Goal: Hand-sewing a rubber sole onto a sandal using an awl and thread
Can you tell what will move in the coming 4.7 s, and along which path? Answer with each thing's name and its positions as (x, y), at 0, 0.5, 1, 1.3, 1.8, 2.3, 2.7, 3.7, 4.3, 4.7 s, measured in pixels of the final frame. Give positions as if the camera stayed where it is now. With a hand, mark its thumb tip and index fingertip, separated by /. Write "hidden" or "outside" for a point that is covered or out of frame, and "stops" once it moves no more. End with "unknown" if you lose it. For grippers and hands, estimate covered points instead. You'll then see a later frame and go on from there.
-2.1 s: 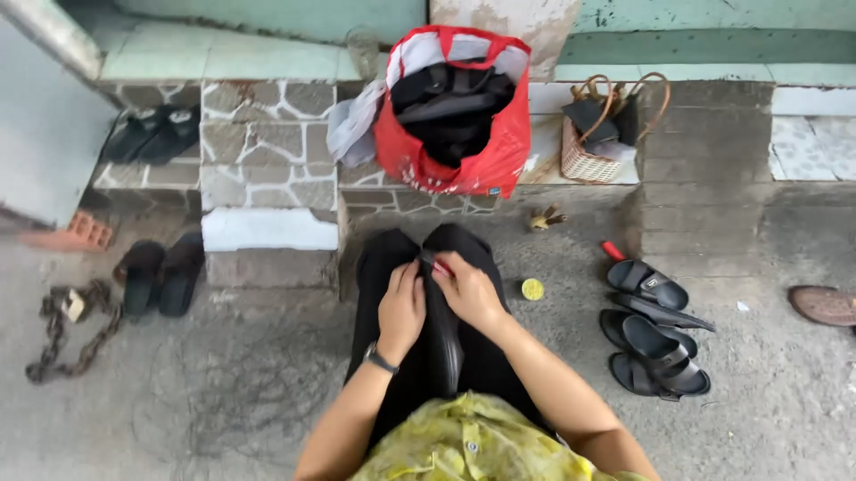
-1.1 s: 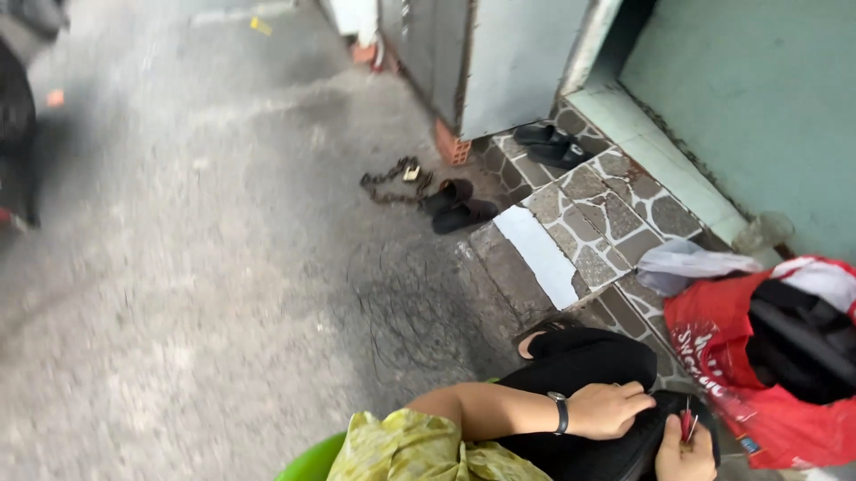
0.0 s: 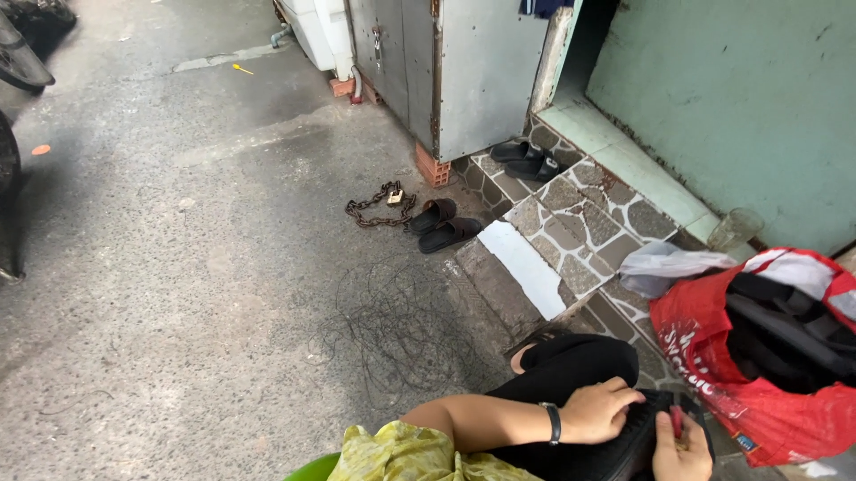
dark gray slide sandal with black sole: (637, 436) (654, 444) (625, 424) (617, 445) (629, 445) (633, 445) (638, 446) (632, 434) (628, 431) (625, 431)
red thread snips: (677, 420) (659, 443) (638, 472) outside outside outside outside hidden hidden hidden
left hand: (626, 412)/(646, 399) (628, 451)/(640, 431) (603, 474)/(617, 447) outside/(593, 431) outside/(605, 436) outside/(605, 441) outside/(612, 446) outside/(606, 447) outside/(602, 452) outside/(598, 453)
right hand: (665, 415)/(681, 414) (696, 473)/(737, 454) unknown

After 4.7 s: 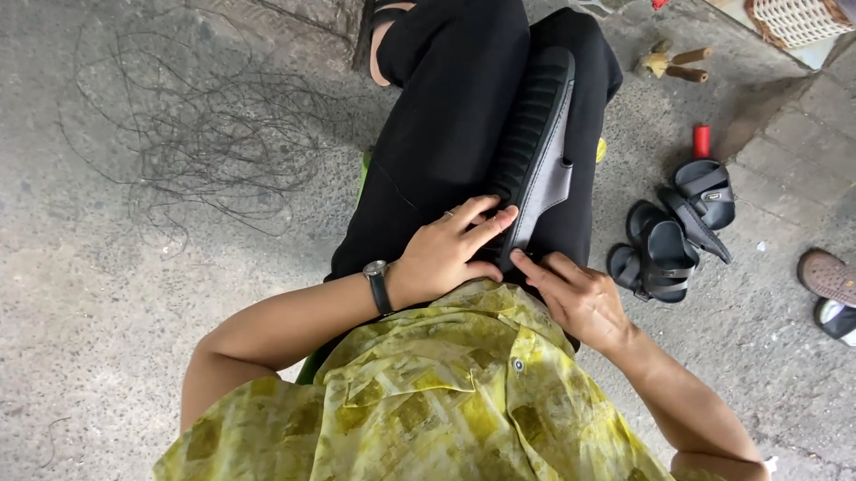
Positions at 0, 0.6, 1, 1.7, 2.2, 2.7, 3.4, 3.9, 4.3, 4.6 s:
wooden-handled sewing awl: hidden (536, 273) (541, 283) (521, 259) hidden hidden hidden (519, 256) stops
black stitching thread: hidden hidden (404, 234) (474, 212) (518, 258) (548, 250) (573, 232) (573, 232) (556, 232) (552, 240)
left hand: (504, 278)/(515, 212) (500, 257)/(512, 203) (522, 328)/(523, 320) (479, 266)/(484, 239) (476, 258)/(476, 252) (380, 167)/(370, 135) (507, 268)/(519, 206) (509, 269)/(514, 206) (510, 282)/(483, 282) (495, 269)/(495, 239)
right hand: (535, 281)/(520, 258) (520, 294)/(540, 252) (561, 264)/(555, 261) (531, 273)/(522, 253) outside (665, 278)/(641, 249) (558, 270)/(528, 248) (526, 270)/(512, 250) (515, 270)/(521, 248) (519, 271)/(521, 251)

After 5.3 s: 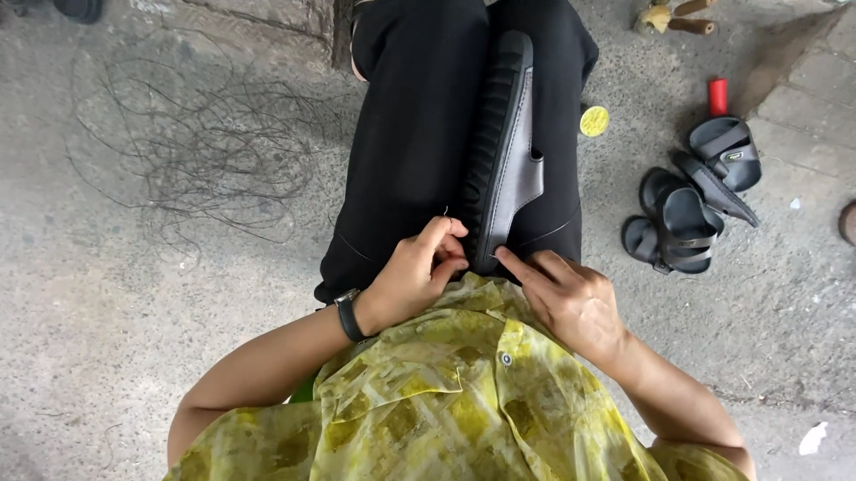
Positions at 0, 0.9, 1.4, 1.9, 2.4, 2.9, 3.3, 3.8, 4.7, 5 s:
wooden-handled sewing awl: (500, 259) (525, 272) (539, 279) (537, 270) (535, 262) (533, 254) (514, 251) (492, 247) stops
black stitching thread: (447, 214) (535, 235) (503, 272) (527, 229) (552, 182) (560, 218) (560, 218) (552, 216) (538, 213) (543, 220)
left hand: (465, 260)/(465, 232) (499, 270)/(507, 261) (503, 291)/(490, 290) (471, 274)/(450, 244) (489, 147)/(492, 190) (486, 258)/(489, 172) (488, 268)/(485, 183) (481, 264)/(482, 190) (470, 255)/(451, 249) (467, 246)/(471, 234)
right hand: (533, 274)/(499, 254) (565, 301)/(535, 266) (511, 289)/(507, 274) unknown

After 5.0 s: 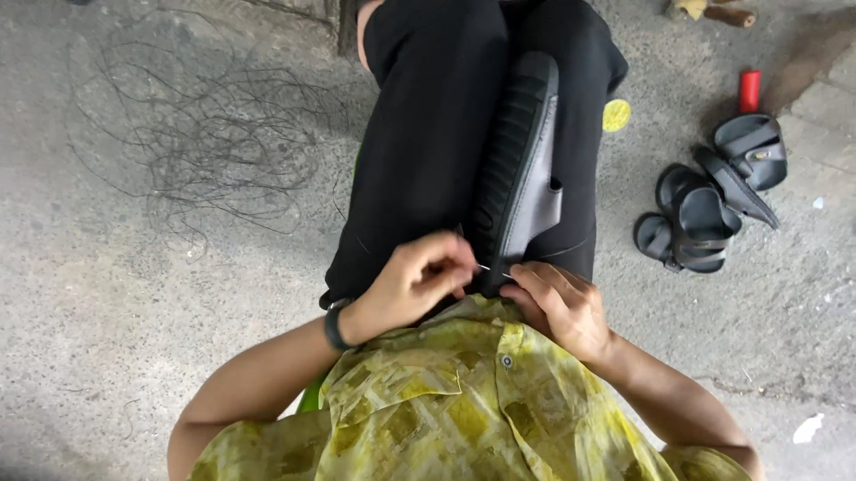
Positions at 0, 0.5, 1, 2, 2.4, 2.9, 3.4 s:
dark gray slide sandal with black sole: (520, 167) (525, 165) (522, 168) (525, 169) (521, 175) (519, 186) (523, 189)
wooden-handled sewing awl: (507, 277) (530, 298) hidden hidden (503, 269) (505, 284) (509, 288)
black stitching thread: (555, 253) (548, 257) hidden hidden hidden (572, 277) (566, 276)
left hand: (474, 276)/(478, 263) (507, 303)/(508, 292) (487, 293)/(478, 274) (490, 285)/(508, 203) (493, 296)/(501, 218) (487, 321)/(467, 315) (485, 295)/(477, 265)
right hand: (507, 289)/(511, 266) (554, 306)/(536, 291) unknown

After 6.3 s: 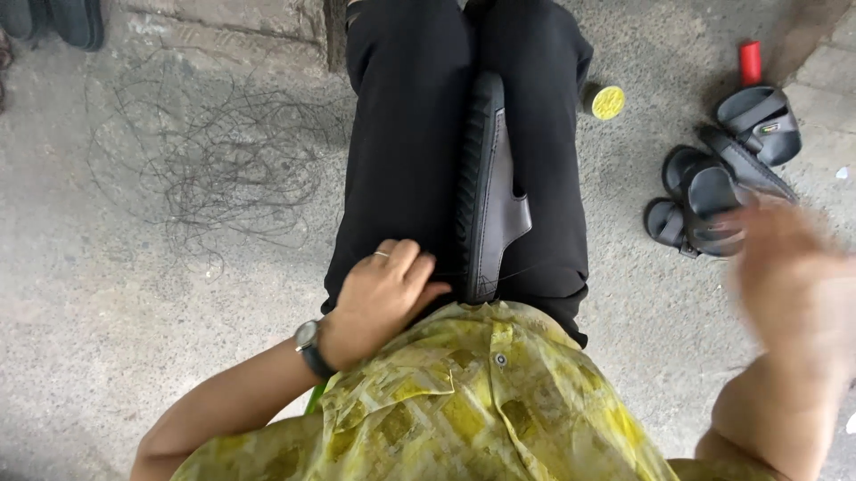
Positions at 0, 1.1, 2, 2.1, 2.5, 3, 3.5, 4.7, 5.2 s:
wooden-handled sewing awl: hidden hidden (493, 270) (491, 269) (513, 287) hidden hidden (494, 264) (510, 278)
black stitching thread: hidden hidden (550, 254) (554, 255) (391, 246) (504, 274) (461, 222) hidden hidden
left hand: (455, 291)/(431, 274) (473, 294)/(472, 215) (466, 274)/(465, 256) (473, 284)/(464, 254) (483, 288)/(490, 287) (470, 296)/(443, 259) (442, 135)/(469, 178) (470, 288)/(445, 262) (475, 272)/(472, 240)
right hand: (743, 222)/(767, 211) (531, 286)/(497, 265) (501, 285)/(498, 262) (508, 284)/(492, 263) (543, 291)/(522, 290) (721, 216)/(723, 213) (517, 281)/(503, 270) (497, 278)/(494, 254) (545, 275)/(508, 252)

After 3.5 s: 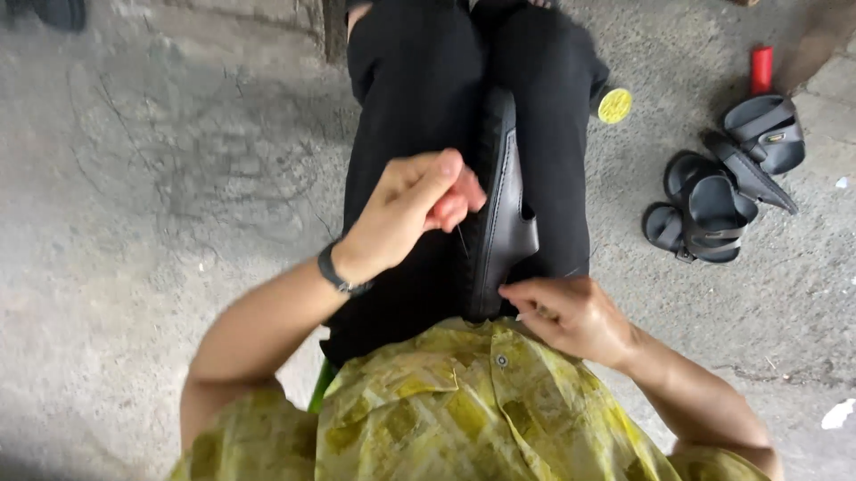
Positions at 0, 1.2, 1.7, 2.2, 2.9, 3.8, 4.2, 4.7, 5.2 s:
wooden-handled sewing awl: hidden (495, 281) (511, 297) (530, 315) hidden (493, 269) (503, 276) hidden hidden
black stitching thread: (463, 240) hidden hidden (379, 266) (561, 269) (559, 261) (554, 258) (386, 262) (534, 279)
left hand: (447, 159)/(474, 202) (470, 306)/(446, 281) (475, 290)/(474, 257) (480, 308)/(475, 312) (477, 220)/(484, 254) (481, 296)/(486, 218) (464, 295)/(480, 288) (491, 290)/(512, 277) (490, 303)/(476, 301)
right hand: (518, 301)/(504, 290) (497, 295)/(495, 271) (548, 297)/(511, 273) (590, 328)/(563, 320) (524, 317)/(512, 303) (505, 278)/(494, 258) (506, 291)/(503, 269) (561, 311)/(528, 295) (742, 268)/(719, 251)

